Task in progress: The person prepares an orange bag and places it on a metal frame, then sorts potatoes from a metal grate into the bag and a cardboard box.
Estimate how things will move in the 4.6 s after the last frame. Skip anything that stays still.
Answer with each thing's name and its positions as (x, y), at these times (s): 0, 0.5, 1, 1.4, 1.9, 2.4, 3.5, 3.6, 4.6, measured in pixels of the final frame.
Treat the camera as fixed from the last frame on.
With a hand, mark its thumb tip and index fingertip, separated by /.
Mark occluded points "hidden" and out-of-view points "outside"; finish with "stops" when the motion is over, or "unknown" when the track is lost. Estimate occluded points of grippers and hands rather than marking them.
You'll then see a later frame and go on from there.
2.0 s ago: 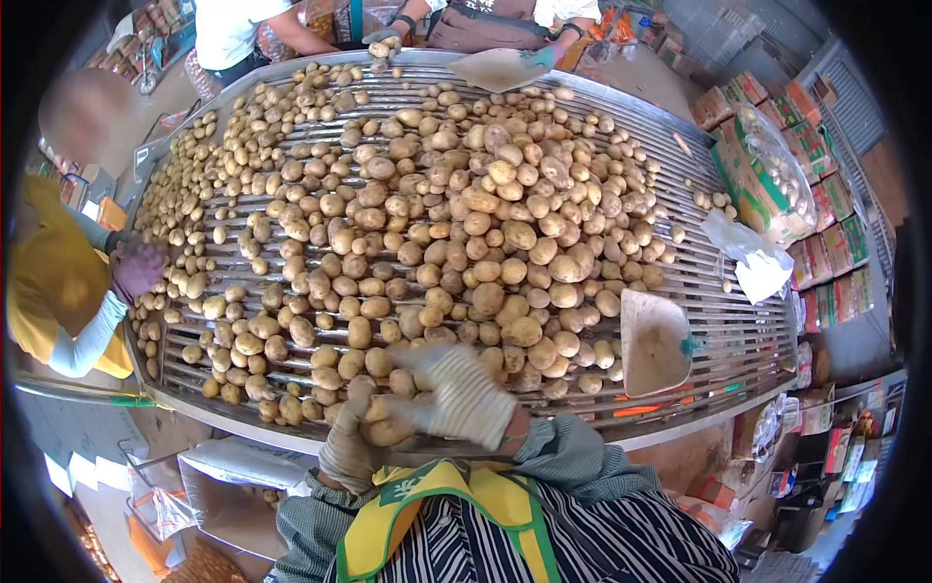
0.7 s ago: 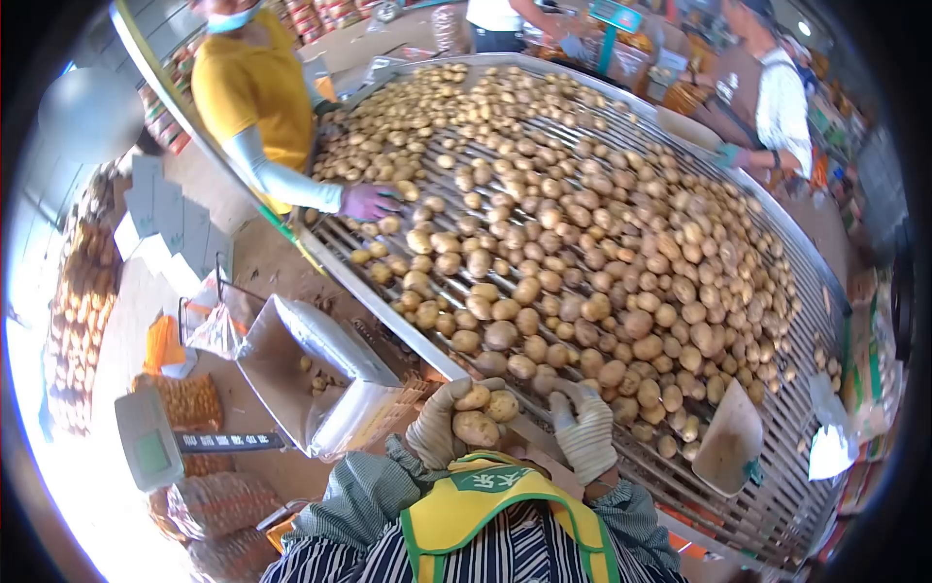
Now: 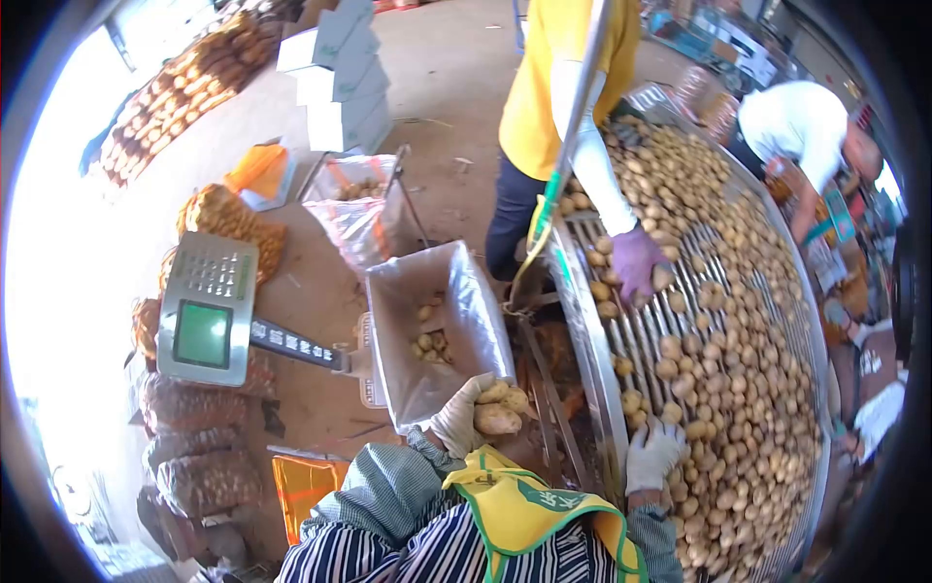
handful of potatoes: (501, 408) (356, 178) hidden hidden hidden hidden hidden hidden hidden
left hand: (494, 375)/(499, 388) (334, 173)/(354, 175) (516, 281)/(520, 283) (650, 463)/(660, 455) (664, 480)/(692, 479) (667, 410)/(699, 390) (690, 385)/(710, 355) stops
right hand: (646, 427)/(654, 417) (647, 429)/(652, 419) (646, 429)/(656, 419) (655, 521)/(693, 521) (685, 497)/(724, 478) (787, 451)/(800, 446) (777, 409)/(781, 411) (808, 410)/(804, 420) (749, 440)/(755, 428)

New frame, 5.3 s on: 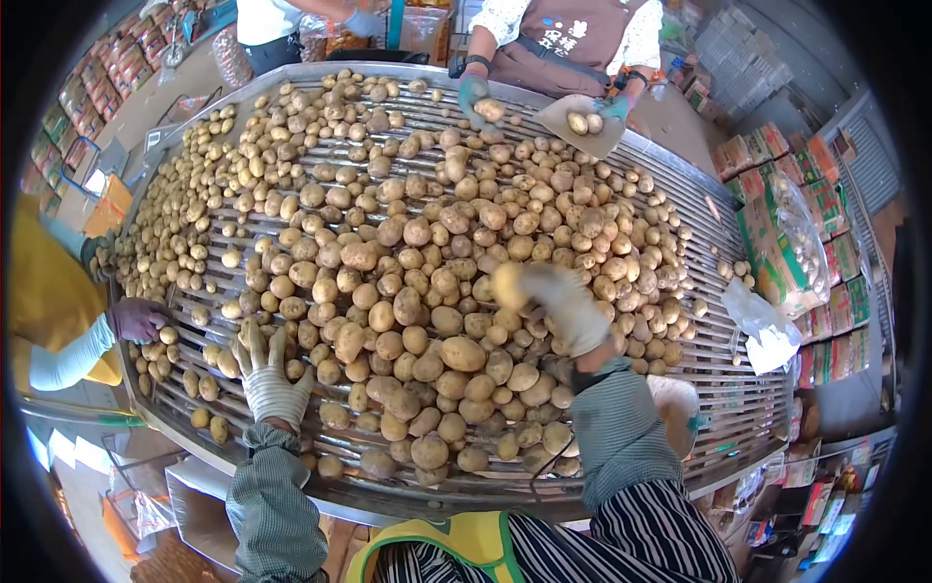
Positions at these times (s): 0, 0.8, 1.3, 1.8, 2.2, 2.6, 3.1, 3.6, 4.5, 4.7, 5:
yellow-green potato: (508, 286) (570, 297) (634, 374) (671, 423) stops
round pale potato: hidden hidden hidden hidden (436, 507) (399, 512) (394, 492) (346, 486) (320, 477) (319, 475) (310, 498)
large oblong potato: hidden hidden hidden hidden (469, 347) (458, 341) (474, 452) (390, 473) (287, 460) (285, 461) (275, 487)
left hand: (305, 376)/(280, 330) (303, 374)/(277, 330) (306, 374)/(281, 331) (432, 463)/(430, 443) (416, 480)/(449, 475) (365, 491)/(402, 475) (374, 476)/(393, 459) (311, 456)/(348, 445) (254, 444)/(309, 444) (251, 446)/(302, 444) (244, 472)/(294, 456)
right hand: (520, 278)/(510, 279) (572, 306)/(587, 290) (670, 405)/(682, 401) (546, 461)/(544, 429) (489, 361)/(498, 329) (450, 366)/(457, 320) (463, 445)/(459, 420) (364, 482)/(388, 445) (401, 422)/(443, 368) (393, 405)/(412, 355) (380, 498)/(379, 477)

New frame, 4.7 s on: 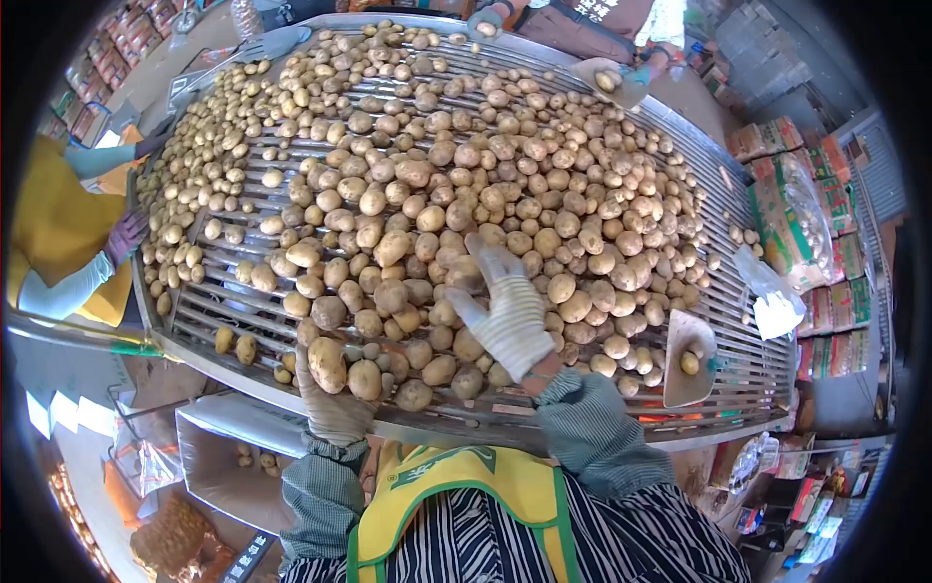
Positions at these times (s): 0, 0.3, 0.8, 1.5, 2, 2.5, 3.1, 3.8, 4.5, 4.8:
round pale potato: (364, 379) (356, 402) (401, 448) (392, 546) outside hidden hidden hidden hidden hidden
large oblong potato: (328, 364) (316, 391) (361, 443) (356, 538) outside hidden hidden hidden hidden hidden
round brown potato: hidden hidden (442, 391) (380, 518) outside hidden hidden hidden hidden hidden
small bunch of brown potatoes: hidden hidden hidden hidden hidden hidden hidden hidden (469, 370) (531, 386)
left hand: (292, 349)/(349, 345) (285, 372)/(342, 355) (320, 436)/(388, 414) (318, 533)/(362, 496) outside outside (341, 497)/(342, 489) (396, 415)/(391, 403) (445, 356)/(435, 318) (480, 396)/(487, 375)
right hand: (455, 294)/(477, 244) (424, 409)/(424, 386) (448, 408)/(447, 372) (413, 523)/(407, 488) (395, 555)/(381, 535) (394, 556)/(393, 540) (392, 390)/(373, 365) (460, 368)/(455, 353) (461, 348)/(450, 346) (530, 363)/(522, 361)

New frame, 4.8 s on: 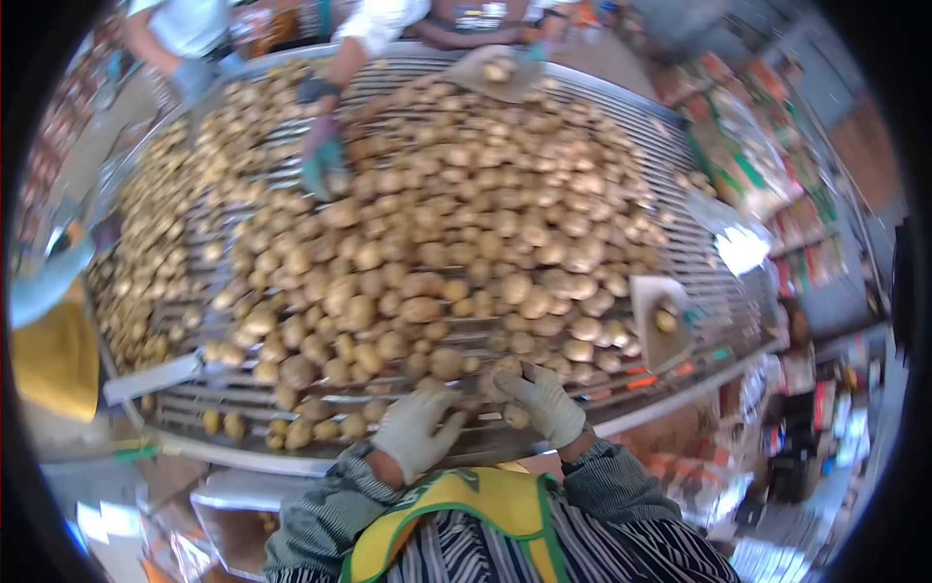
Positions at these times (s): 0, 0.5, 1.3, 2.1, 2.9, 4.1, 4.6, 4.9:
small bunch of brown potatoes: (508, 394) (673, 304) (659, 320) stops
left hand: (461, 418)/(462, 396) (469, 415)/(468, 403) (418, 388)/(420, 353) (371, 343)/(375, 304) (269, 305)/(261, 285) (399, 426)/(394, 402) (274, 378)/(258, 352) (280, 377)/(263, 360)
right hand: (501, 373)/(494, 371) (662, 308)/(678, 308) (472, 321)/(470, 287) (404, 263)/(413, 237) (424, 194)/(437, 188) (473, 289)/(494, 247) (416, 367)/(418, 332) (404, 414)/(405, 395)

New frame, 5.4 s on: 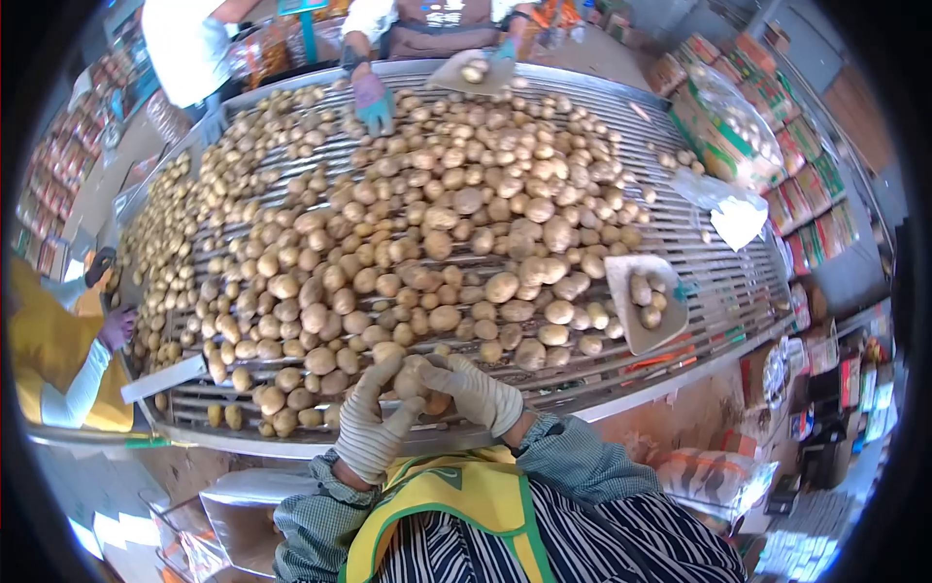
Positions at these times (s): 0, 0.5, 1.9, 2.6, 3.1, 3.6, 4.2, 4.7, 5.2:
brown potato: (412, 377) (649, 281) (664, 301) stops
large smooth oval potato: hidden hidden (523, 251) (378, 345) (408, 355) (408, 358) (380, 366) (310, 458) outside
round golden potato: hidden hidden hidden hidden (432, 304) (406, 320) (348, 373) (303, 416) outside
rough tan potato: hidden hidden hidden hidden hidden (515, 227) (382, 318) (281, 432) outside
left hand: (415, 403)/(397, 361) (497, 377)/(499, 365) (392, 338)/(411, 341) (347, 313)/(384, 316) (374, 302)/(425, 316) (380, 310)/(416, 320) (337, 324)/(377, 307) (252, 428)/(290, 408) outside
right hand: (417, 377)/(401, 374) (640, 284)/(657, 278) (510, 251)/(523, 229) (492, 310)/(488, 279) (434, 279)/(423, 299) (504, 233)/(516, 222) (380, 346)/(368, 293) (352, 363)/(348, 354) (295, 419)/(294, 415)

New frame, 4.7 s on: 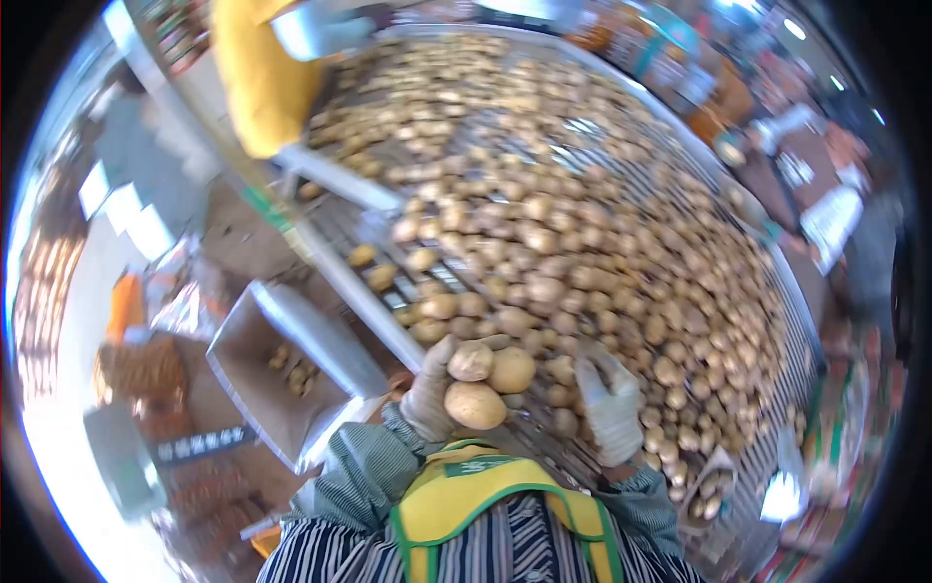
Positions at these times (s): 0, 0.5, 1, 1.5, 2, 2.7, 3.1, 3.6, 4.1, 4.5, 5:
large smooth oval potato: (475, 405) (275, 523) hidden hidden hidden hidden hidden hidden hidden hidden hidden
round golden potato: (510, 370) (261, 499) hidden hidden hidden hidden hidden hidden hidden hidden hidden
rough tan potato: (470, 361) (249, 512) hidden hidden hidden hidden hidden hidden hidden hidden hidden
handful of tan potatoes: hidden hidden hidden hidden hidden (595, 356) (607, 347) (616, 342) (606, 351) (612, 353) (615, 351)
long golden potato: hidden hidden hidden hidden hidden hidden hidden hidden hidden (742, 341) (720, 326)
left hand: (451, 334)/(495, 349) (231, 516)/(250, 494) (252, 504)/(254, 502) (592, 393)/(599, 373) (611, 399)/(624, 370) (598, 318)/(611, 335) (615, 303)/(617, 320) (614, 300)/(635, 333) (601, 300)/(620, 332) (606, 300)/(623, 336) (612, 298)/(623, 336)
right hand: (578, 368)/(577, 357) (461, 348)/(459, 342) (482, 366)/(489, 359) (661, 396)/(662, 391) (662, 313)/(681, 301) (685, 320)/(685, 317) (644, 343)/(664, 328) (623, 345)/(628, 323) (729, 323)/(752, 318) (672, 334)/(681, 326) (725, 323)/(728, 330)

